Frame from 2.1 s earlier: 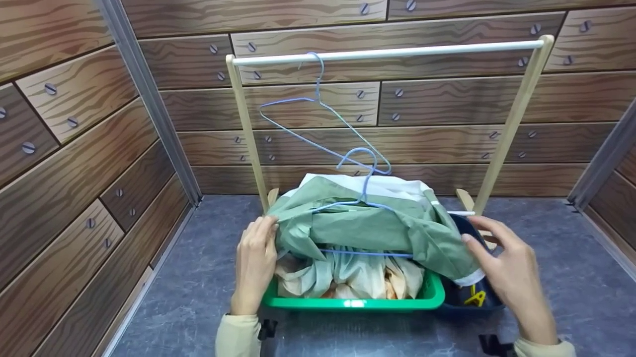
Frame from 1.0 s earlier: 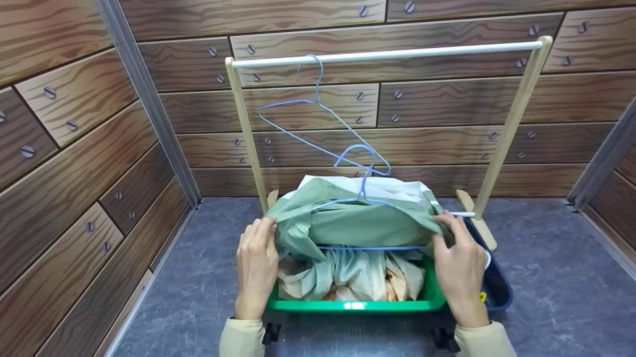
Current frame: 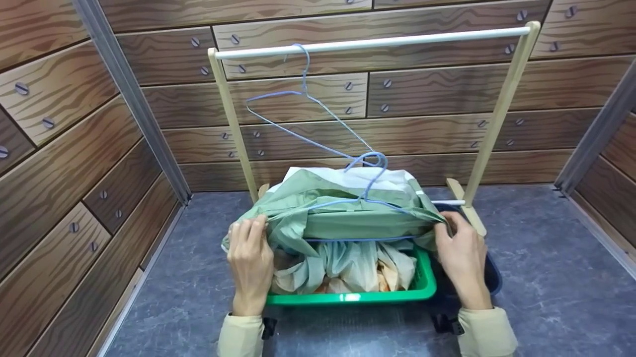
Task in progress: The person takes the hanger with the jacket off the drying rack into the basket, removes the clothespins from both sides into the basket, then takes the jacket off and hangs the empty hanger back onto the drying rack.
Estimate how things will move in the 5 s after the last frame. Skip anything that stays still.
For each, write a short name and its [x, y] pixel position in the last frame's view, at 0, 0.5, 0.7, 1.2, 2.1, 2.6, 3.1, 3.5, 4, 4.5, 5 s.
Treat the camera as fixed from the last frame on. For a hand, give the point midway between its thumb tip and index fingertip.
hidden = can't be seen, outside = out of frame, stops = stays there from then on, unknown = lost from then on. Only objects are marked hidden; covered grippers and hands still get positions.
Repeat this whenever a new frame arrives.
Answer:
blue wire hanger: [363, 203] [358, 207] [359, 210] [349, 201] [337, 192] [330, 183] [333, 186] [340, 190] [347, 197] [336, 197] [361, 195]
left hand: [278, 223] [275, 222] [275, 222] [269, 222] [265, 220] [264, 220] [266, 220] [268, 220] [272, 220] [286, 225] [269, 231]
right hand: [444, 220] [450, 226] [450, 228] [445, 224] [435, 229] [410, 234] [397, 263] [454, 218] [441, 230] [436, 230] [457, 228]

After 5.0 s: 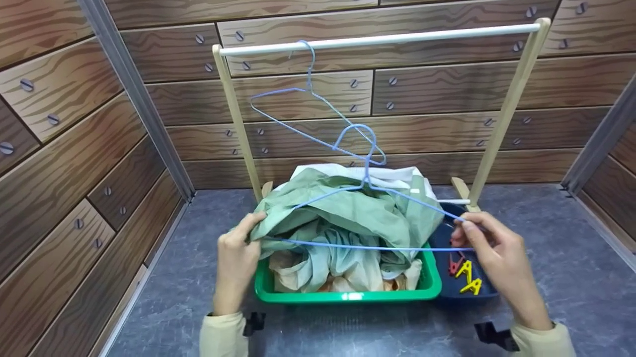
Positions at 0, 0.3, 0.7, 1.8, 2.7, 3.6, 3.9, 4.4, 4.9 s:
blue wire hanger: [366, 193] [370, 199] [373, 195] [399, 167] [403, 165] [400, 169] [399, 172] [396, 176] [395, 175]
left hand: [273, 229] [276, 238] [266, 225] [337, 254] [321, 251] [271, 191] [256, 170] [254, 157] [254, 150]
right hand: [463, 227] [466, 226] [467, 225] [481, 217] stops

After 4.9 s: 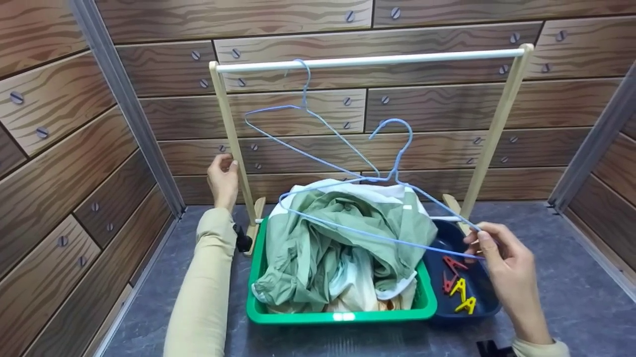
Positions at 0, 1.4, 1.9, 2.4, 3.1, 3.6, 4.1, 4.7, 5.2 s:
blue wire hanger: [389, 192] [429, 102] [415, 112] stops
green and white jacket: [342, 232] [342, 232] [342, 232] [342, 232] [341, 233] [339, 233] [339, 233] [334, 235] [331, 253]
left hand: [248, 165] [248, 164] [248, 164] [251, 174] [316, 212] [317, 219] [306, 216] [297, 202] [295, 226]
right hand: [479, 234] [516, 128] [480, 160] [479, 167] [407, 215] [389, 212] [394, 212] [383, 209] [391, 233]

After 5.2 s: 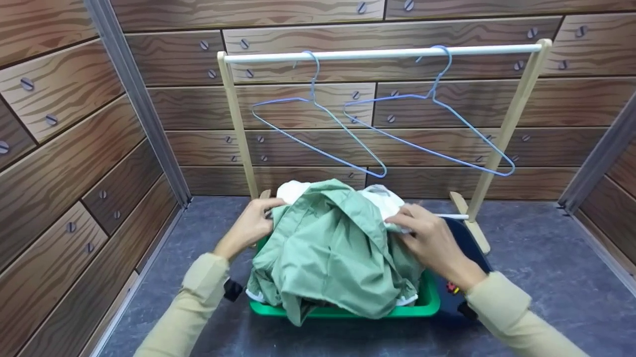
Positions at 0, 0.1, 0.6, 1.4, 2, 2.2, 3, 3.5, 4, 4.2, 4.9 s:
green and white jacket: [335, 248] [335, 250] [338, 250] [342, 250] [343, 248] [344, 246] [345, 241] [345, 240] [345, 239] [343, 240] [344, 248]
left hand: [300, 220] [300, 228] [296, 235] [275, 241] [296, 272] [304, 269] [311, 270] [325, 270] [320, 255] [310, 253] [309, 267]
right hand: [397, 230] [399, 240] [403, 244] [396, 277] [393, 287] [400, 280] [418, 252] [415, 251] [398, 254] [396, 253] [397, 265]

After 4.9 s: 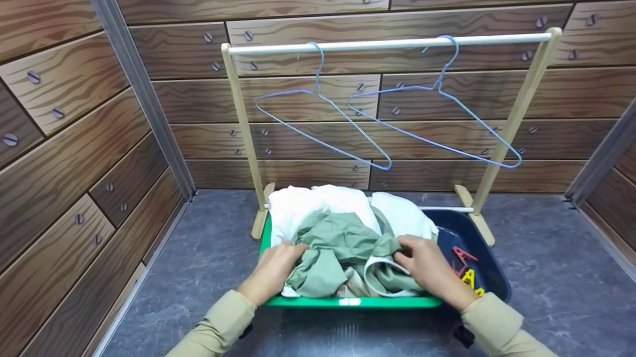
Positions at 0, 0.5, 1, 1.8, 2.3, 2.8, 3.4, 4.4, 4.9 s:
left hand: [314, 259] [315, 268] [324, 281] [326, 281] [332, 263] [327, 267] [330, 272] [316, 251] [302, 209]
right hand: [401, 257] [399, 260] [393, 277] [400, 271] [394, 273] [387, 276] [388, 293] [408, 253] [412, 216]

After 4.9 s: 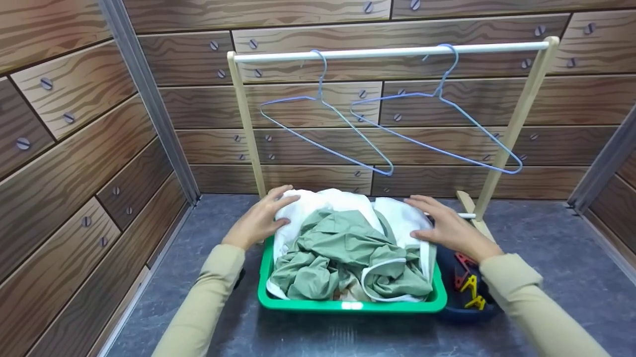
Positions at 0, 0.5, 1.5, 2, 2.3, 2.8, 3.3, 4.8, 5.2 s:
green and white jacket: [352, 244] [352, 246] [349, 241] [349, 247] [348, 250] [351, 246] [350, 247] [349, 257] [350, 256]
left hand: [305, 214] [307, 213] [309, 203] [318, 239] [308, 254] [315, 217] [323, 195] [359, 217] [349, 228]
right hand: [413, 221] [404, 214] [396, 208] [391, 249] [400, 263] [397, 207] [381, 193] [365, 220] [365, 226]

